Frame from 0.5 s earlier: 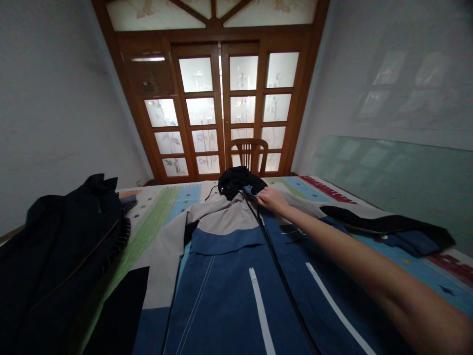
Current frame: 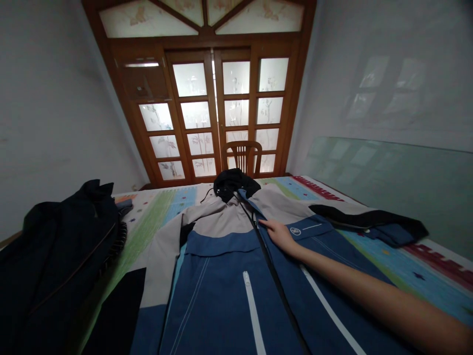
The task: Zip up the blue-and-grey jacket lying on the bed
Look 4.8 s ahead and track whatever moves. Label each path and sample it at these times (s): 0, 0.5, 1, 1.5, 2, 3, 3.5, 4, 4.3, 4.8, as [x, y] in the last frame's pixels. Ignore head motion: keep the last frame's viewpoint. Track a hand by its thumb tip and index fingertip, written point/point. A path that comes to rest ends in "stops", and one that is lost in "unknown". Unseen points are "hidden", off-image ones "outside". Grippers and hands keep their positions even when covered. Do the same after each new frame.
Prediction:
blue-and-grey hooded jacket: [266, 256] [266, 256] [259, 242] [256, 241] [262, 242] [261, 241] [260, 241] [261, 242] [261, 241] [260, 238]
right hand: [267, 227]/[256, 222] [272, 229]/[261, 220] [255, 211]/[250, 207] [252, 211]/[251, 202] [254, 208]/[251, 210] [260, 232]/[258, 233] [259, 230]/[258, 232] [257, 224]/[256, 226] [255, 216]/[254, 217] [246, 203]/[247, 203]

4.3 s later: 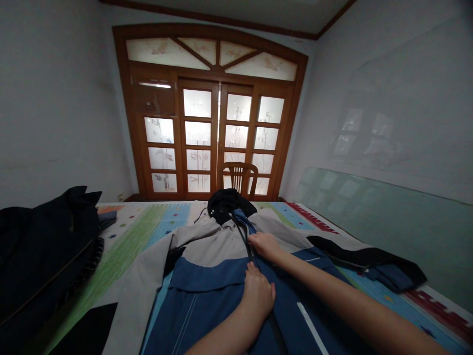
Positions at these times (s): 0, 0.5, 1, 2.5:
right hand: [251, 243]/[250, 244] [242, 227]/[243, 228] [237, 227]/[239, 222] [235, 202]/[236, 202]

